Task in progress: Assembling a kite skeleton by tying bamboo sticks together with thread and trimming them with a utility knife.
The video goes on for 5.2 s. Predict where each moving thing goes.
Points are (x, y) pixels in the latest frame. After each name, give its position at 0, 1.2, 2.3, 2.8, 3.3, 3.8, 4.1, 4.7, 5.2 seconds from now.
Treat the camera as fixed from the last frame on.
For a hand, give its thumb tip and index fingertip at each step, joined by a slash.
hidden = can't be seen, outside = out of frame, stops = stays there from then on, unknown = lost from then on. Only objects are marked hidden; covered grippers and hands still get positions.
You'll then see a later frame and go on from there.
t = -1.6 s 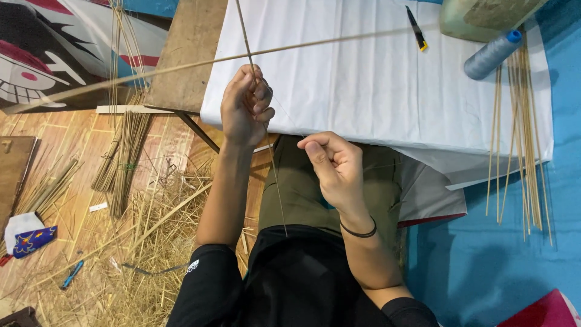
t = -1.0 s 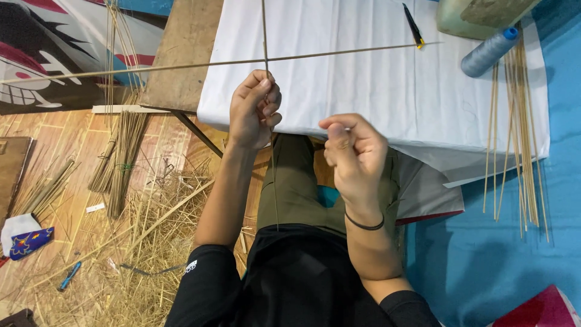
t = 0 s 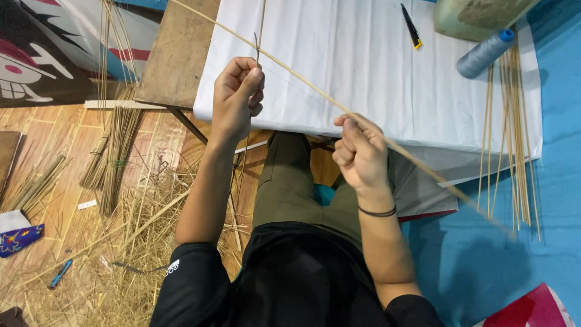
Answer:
crossed bamboo stick kite frame: (258, 49) (292, 101) (304, 42) outside outside outside outside outside (302, 3)
length of thin blue thread: (298, 89) (344, 88) hidden hidden hidden hidden hidden hidden hidden
left hand: (259, 69)/(255, 73) (272, 101)/(278, 98) (287, 38)/(284, 43) unknown
right hand: (349, 120)/(338, 124) (394, 68)/(388, 77) (401, 81)/(394, 82) unknown

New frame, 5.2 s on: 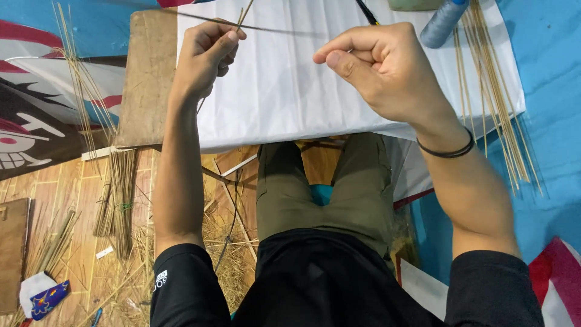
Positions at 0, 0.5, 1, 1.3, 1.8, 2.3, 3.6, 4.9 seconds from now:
crossed bamboo stick kite frame: (239, 25) (227, 24) (206, 25) (197, 21) (189, 18) (196, 21) (196, 24) (203, 32)
left hand: (236, 34)/(242, 41) (229, 32)/(228, 41) (204, 30)/(208, 40) (193, 27)/(200, 37) (182, 20)/(190, 31) (197, 27)/(196, 38) (198, 26)/(202, 36) (209, 40)/(202, 54)
right hand: (326, 53)/(316, 63) (350, 26)/(339, 33) (359, 28)/(350, 36) (371, 23)/(359, 35) (391, 18)/(383, 26) (407, 15)/(393, 26) (387, 32)/(375, 44) (386, 54)/(377, 63)

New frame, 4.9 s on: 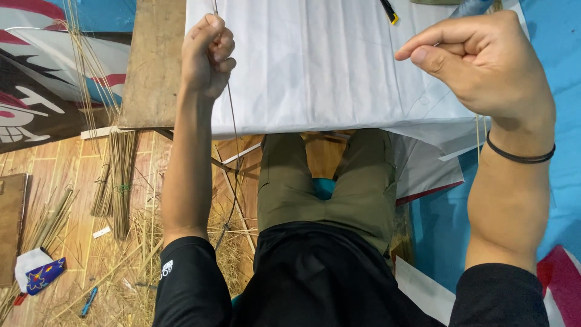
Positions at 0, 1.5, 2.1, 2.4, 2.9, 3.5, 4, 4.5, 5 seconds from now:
crossed bamboo stick kite frame: (216, 13) (274, 150) (284, 152) (286, 155) (290, 157) (294, 158) stops
left hand: (222, 22)/(214, 36) (272, 152)/(273, 151) (281, 154)/(283, 154) (284, 158)/(287, 157) (286, 158)/(288, 159) (293, 162)/(293, 153) (293, 163)/(290, 153) (294, 166)/(291, 152) (296, 163)/(297, 155)
right hand: (412, 48)/(401, 57) (317, 183)/(316, 138) (317, 164)/(306, 164) (312, 174)/(303, 178) (313, 165)/(308, 172) (296, 153)/(300, 151) (297, 150)/(315, 151) (302, 155)/(309, 162) (303, 154)/(302, 157)

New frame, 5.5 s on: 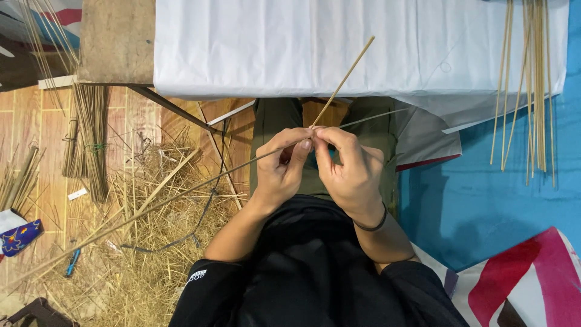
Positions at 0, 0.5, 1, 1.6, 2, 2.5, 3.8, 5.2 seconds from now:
crossed bamboo stick kite frame: (310, 134) (301, 133) (283, 124) (275, 123) (281, 128) (288, 130) (296, 134) (293, 134)
length of thin blue thread: (309, 135) (309, 137) (298, 142) (287, 144) (291, 148) (298, 132) (310, 134) (299, 132)
left hand: (310, 137)/(315, 127) (297, 135)/(303, 129) (281, 125)/(283, 117) (271, 124)/(275, 121) (278, 128)/(281, 125) (285, 131)/(288, 129) (293, 135)/(295, 129) (293, 135)/(288, 119)
right hand: (318, 129)/(317, 129) (315, 139)/(322, 127) (310, 156)/(302, 156) (305, 161)/(293, 164) (315, 160)/(294, 165) (307, 132)/(305, 126) (342, 152)/(330, 133) (310, 128)/(317, 134)

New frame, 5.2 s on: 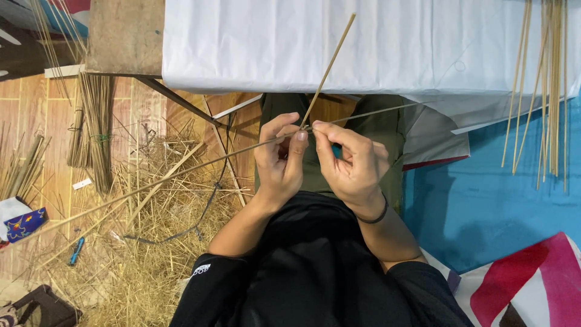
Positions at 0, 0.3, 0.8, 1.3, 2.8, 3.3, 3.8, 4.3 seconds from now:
crossed bamboo stick kite frame: (301, 130) (305, 129) (302, 129) (287, 118) (140, 58) (182, 74) (191, 91) (166, 76)
left hand: (300, 131)/(297, 114) (303, 130)/(304, 118) (300, 130)/(303, 125) (285, 119)/(285, 113) (131, 56)/(141, 65) (178, 74)/(185, 69) (185, 92)/(188, 99) (157, 75)/(161, 76)
right hand: (319, 124)/(326, 131) (318, 126)/(326, 132) (316, 134)/(326, 124) (334, 146)/(330, 148) unknown

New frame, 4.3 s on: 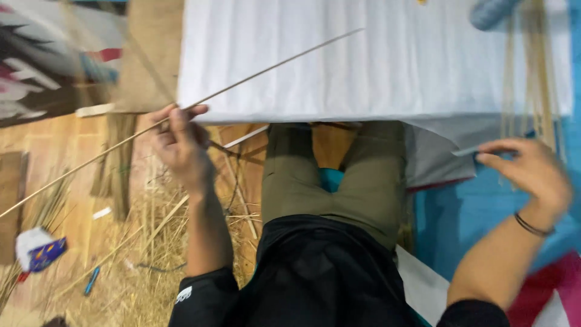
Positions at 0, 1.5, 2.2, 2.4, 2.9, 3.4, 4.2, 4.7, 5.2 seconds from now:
crossed bamboo stick kite frame: (182, 111) (218, 115) (222, 122) (222, 124) (221, 125) (224, 124) (184, 104) (229, 95) (251, 105)
black and yellow utility knife: (420, 2) (272, 109) (253, 113) (252, 112) (258, 115) (253, 108) (404, 33) stops
length of thin blue thread: hidden (260, 135) (261, 142) (262, 143) (262, 145) (263, 145) (244, 134) hidden hidden
left hand: (174, 111)/(177, 111) (231, 117)/(228, 110) (236, 126)/(233, 115) (236, 127)/(233, 115) (236, 128)/(233, 118) (240, 129)/(236, 117) (206, 107)/(204, 96) (255, 106)/(249, 86) (266, 120)/(267, 112)
right hand: (481, 153)/(482, 148) (309, 101)/(291, 101) (286, 95)/(257, 113) (286, 94)/(257, 112) (282, 98)/(257, 116) (259, 113)/(248, 103) outside (265, 94)/(262, 92) (255, 104)/(257, 104)

